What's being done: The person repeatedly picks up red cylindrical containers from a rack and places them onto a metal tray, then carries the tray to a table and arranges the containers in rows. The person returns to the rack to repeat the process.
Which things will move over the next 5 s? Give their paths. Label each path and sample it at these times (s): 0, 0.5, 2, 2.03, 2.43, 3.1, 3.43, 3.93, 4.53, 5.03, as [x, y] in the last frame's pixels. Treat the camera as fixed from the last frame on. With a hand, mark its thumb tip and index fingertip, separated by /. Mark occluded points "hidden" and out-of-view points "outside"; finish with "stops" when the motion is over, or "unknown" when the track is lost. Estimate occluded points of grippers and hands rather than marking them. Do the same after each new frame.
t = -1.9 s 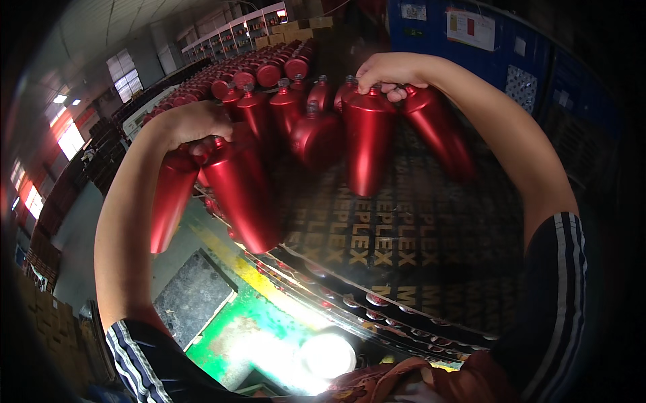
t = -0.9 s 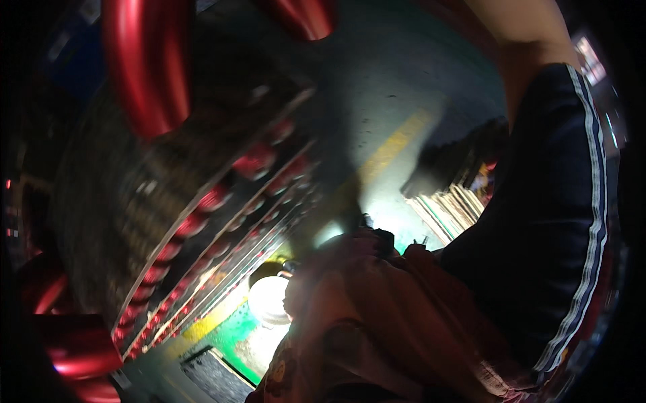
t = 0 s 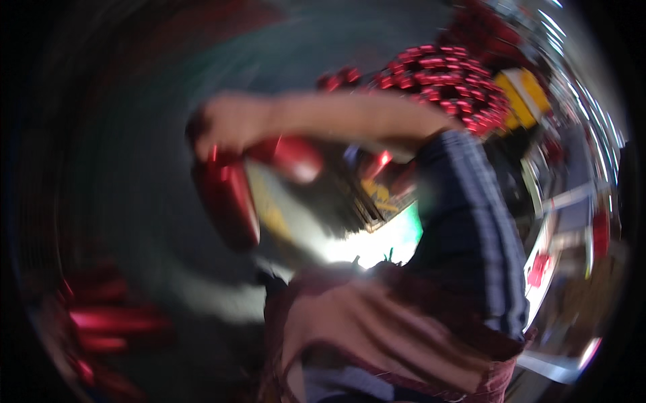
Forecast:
bunch of tall red bottles: [111, 327] [140, 163] outside outside outside outside outside outside [499, 13] [501, 17]
bunch of tall red bottles: [247, 181] [222, 84] outside outside outside outside outside outside [495, 13] [498, 16]
left hand: [95, 314]/[92, 309] [114, 158]/[116, 158] outside outside outside outside outside outside [503, 13]/[503, 14] [505, 18]/[505, 18]
right hand: [201, 156]/[207, 151] [219, 63]/[234, 61] outside outside outside outside outside outside/[489, 0] [501, 14]/[500, 14] [503, 17]/[503, 18]

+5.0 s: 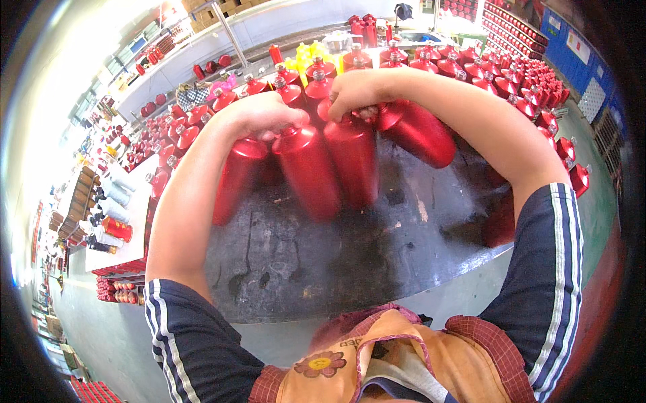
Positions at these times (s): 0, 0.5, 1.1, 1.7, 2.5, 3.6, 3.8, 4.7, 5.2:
bunch of tall red bottles: [278, 169] [267, 160] [207, 243] [179, 229] [188, 214] hidden hidden hidden hidden
bunch of tall red bottles: [376, 141] [410, 142] [405, 130] [242, 189] [222, 195] hidden hidden hidden hidden
left hand: [302, 122]/[286, 135] [283, 127]/[282, 124] [195, 218]/[194, 204] [184, 197]/[177, 199] [152, 171]/[157, 172] [526, 310]/[522, 307] [556, 276]/[554, 274] [558, 147]/[557, 150] [496, 81]/[495, 82]
right hand: [336, 118]/[350, 117] [380, 96]/[369, 96] [370, 84]/[380, 86] [202, 142]/[204, 135] [205, 187]/[214, 163] [559, 288]/[562, 270] [584, 251]/[585, 239] [567, 169]/[566, 167] [529, 102]/[526, 96]

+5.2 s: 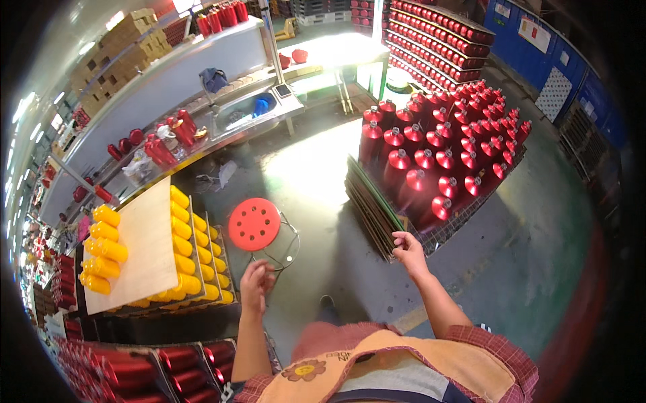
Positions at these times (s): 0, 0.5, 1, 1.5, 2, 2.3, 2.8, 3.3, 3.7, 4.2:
left hand: [262, 268]/[266, 263] [271, 133]/[275, 134] [282, 99]/[284, 102] [296, 83]/[299, 86] [343, 52]/[344, 55] [378, 44]/[379, 46] [401, 20]/[402, 21] outside outside outside
right hand: [393, 252]/[392, 234] [322, 139]/[323, 134] [335, 106]/[338, 106] [367, 92]/[370, 92] [384, 43]/[383, 42] [417, 39]/[418, 39] [441, 9]/[441, 8] outside outside outside

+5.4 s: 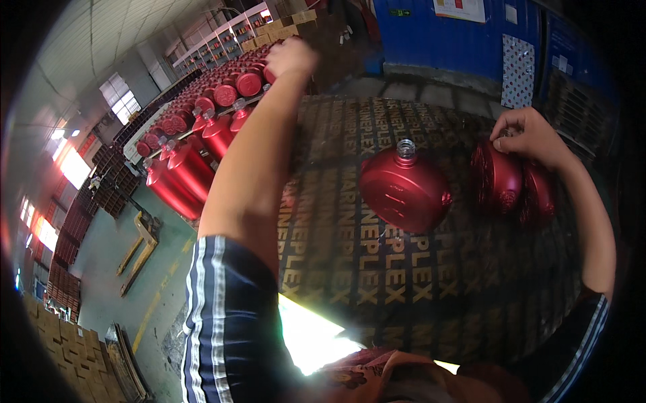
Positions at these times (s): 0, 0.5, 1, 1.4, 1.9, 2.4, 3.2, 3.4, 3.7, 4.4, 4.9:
round flat red flask: [535, 193] [539, 198] [541, 196] [560, 297] [327, 370] [329, 398] hidden hidden hidden hidden hidden
round flat red flask: hidden hidden [286, 65] [229, 336] [274, 390] outside hidden hidden hidden hidden hidden
left hand: [312, 55]/[292, 50] [286, 89]/[278, 88] [277, 57]/[267, 22] [196, 316]/[214, 297] [276, 367]/[293, 359] outside outside outside unknown
right hand: [497, 147]/[495, 144] [522, 144]/[517, 129] [539, 203]/[540, 157] [594, 286]/[593, 249] [347, 349]/[316, 348] [346, 373]/[322, 381] outside outside outside unknown

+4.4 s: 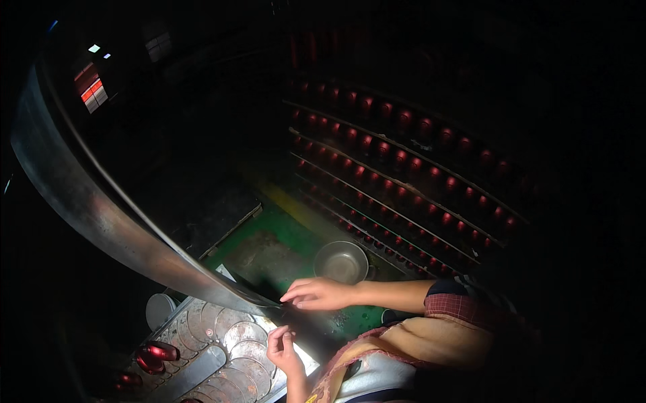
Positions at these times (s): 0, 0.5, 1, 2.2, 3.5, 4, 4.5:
round flat red flask: [396, 123] [396, 123] [409, 96] [306, 225] [121, 365] [106, 351] [94, 370]
round flat red flask: [427, 127] [427, 127] [453, 102] [356, 198] [183, 315] [126, 335] [107, 354]
tall red bottle: hidden hidden hidden hidden [208, 378] [208, 378] [229, 324]
left hand: [288, 330]/[289, 325] [412, 80]/[407, 68] [431, 81]/[423, 70] [307, 207]/[326, 199] [120, 366]/[101, 357] [122, 355]/[104, 344] [246, 342]/[222, 318]
right hand: [302, 305]/[283, 299] [457, 80]/[459, 66] [454, 89]/[456, 75] [370, 177]/[353, 175] [185, 316]/[175, 283] [139, 348]/[119, 334] [254, 328]/[244, 324]

